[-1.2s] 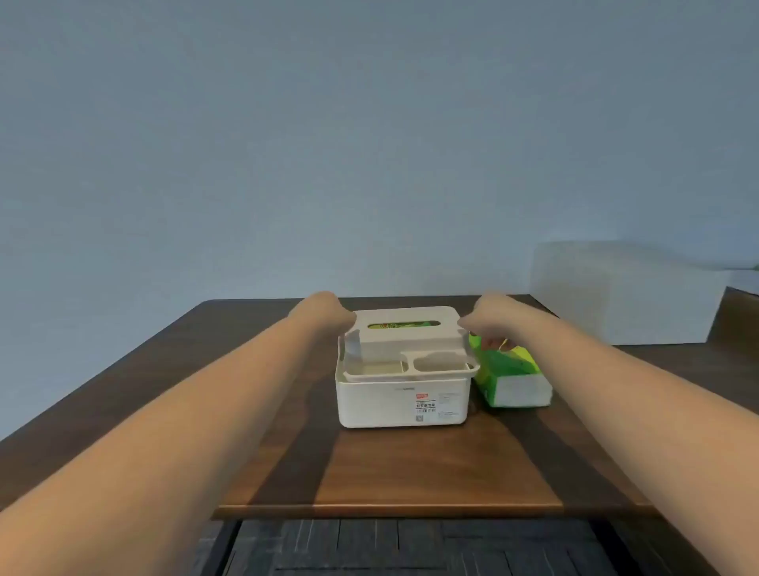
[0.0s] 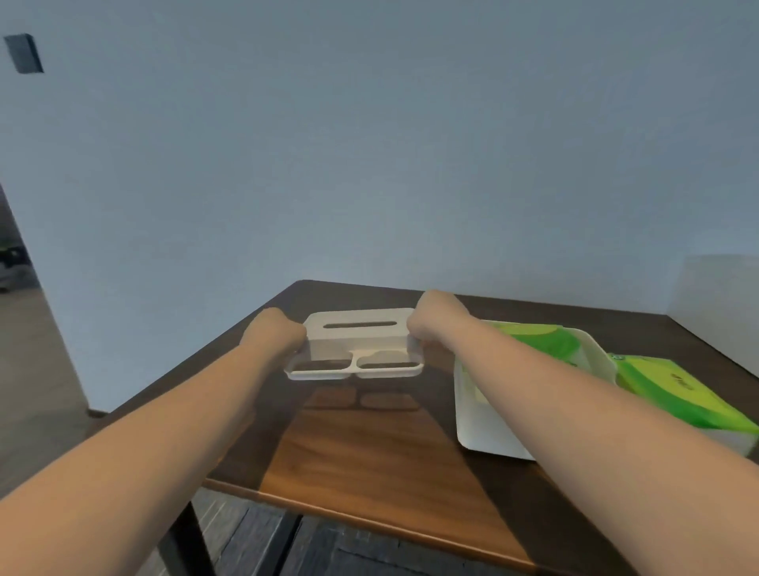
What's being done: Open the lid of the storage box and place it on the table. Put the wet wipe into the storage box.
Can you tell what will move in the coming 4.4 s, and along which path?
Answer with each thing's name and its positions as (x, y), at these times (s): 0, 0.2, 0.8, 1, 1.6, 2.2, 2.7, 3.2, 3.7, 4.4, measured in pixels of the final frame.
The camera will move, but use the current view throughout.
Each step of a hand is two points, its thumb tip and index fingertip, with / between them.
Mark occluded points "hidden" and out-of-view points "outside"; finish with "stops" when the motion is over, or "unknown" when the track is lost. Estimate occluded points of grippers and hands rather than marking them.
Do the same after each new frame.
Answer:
white slotted storage box lid: (357, 341) (351, 355) (351, 364) (372, 367) stops
flat green wipe pack: (536, 341) (536, 341) (536, 341) (536, 341) (536, 341) (540, 349) (514, 260) (481, 289) (454, 323) (444, 340)
thick green wipe pack: (682, 400) (682, 400) (682, 400) (682, 400) (682, 400) (663, 415) (657, 360) (577, 297) (534, 343) (521, 343)
left hand: (294, 345)/(294, 343) (291, 350)/(291, 352) (294, 346)/(290, 343) (309, 337)/(306, 335) (471, 315)/(458, 333) (486, 344)/(479, 346) (466, 266)/(465, 277) (441, 289)/(442, 299) (435, 323)/(434, 334) (382, 310)/(379, 318)
right hand: (417, 349)/(422, 340) (406, 371)/(424, 364) (409, 353)/(410, 358) (418, 331)/(417, 338) (631, 340)/(631, 323) (611, 398)/(635, 360) (630, 348)/(654, 316) (561, 301)/(559, 244) (524, 361)/(486, 305) (472, 297)/(471, 301)

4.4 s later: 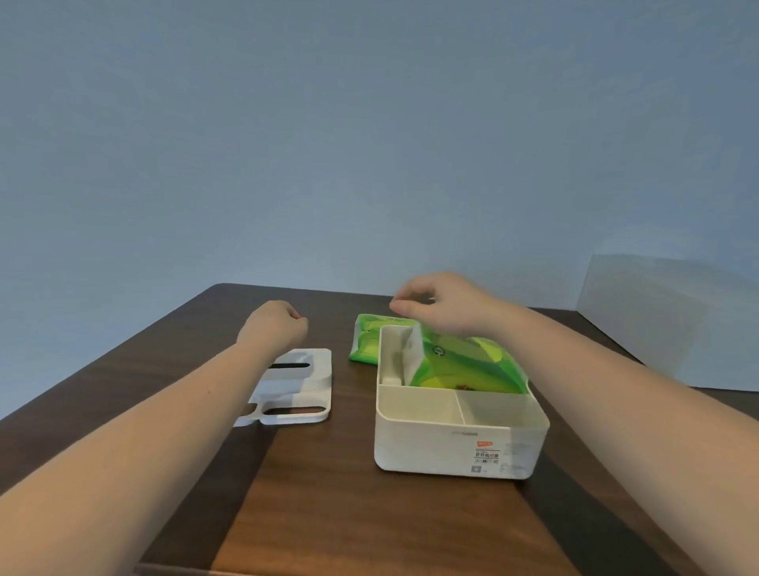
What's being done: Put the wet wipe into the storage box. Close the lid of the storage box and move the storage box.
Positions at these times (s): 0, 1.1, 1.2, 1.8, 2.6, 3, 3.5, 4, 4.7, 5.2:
white slotted storage box lid: (285, 384) (265, 349) (278, 334) (455, 356) (458, 368) (455, 369) (453, 368) (463, 375) (456, 371) (474, 366)
left hand: (299, 318)/(297, 326) (235, 334)/(230, 333) (250, 316)/(247, 326) (388, 326)/(383, 329) (381, 345)/(378, 331) (373, 341)/(378, 326) (383, 334)/(387, 356) (377, 376)/(397, 401) (382, 395)/(395, 414) (396, 380)/(390, 407)
right hand: (389, 303)/(391, 307) (334, 349)/(335, 345) (358, 335)/(357, 319) (506, 344)/(509, 347) (511, 356)/(504, 342) (512, 354)/(508, 361) (517, 349)/(509, 356) (538, 391)/(530, 417) (538, 410)/(524, 415) (555, 421)/(542, 418)

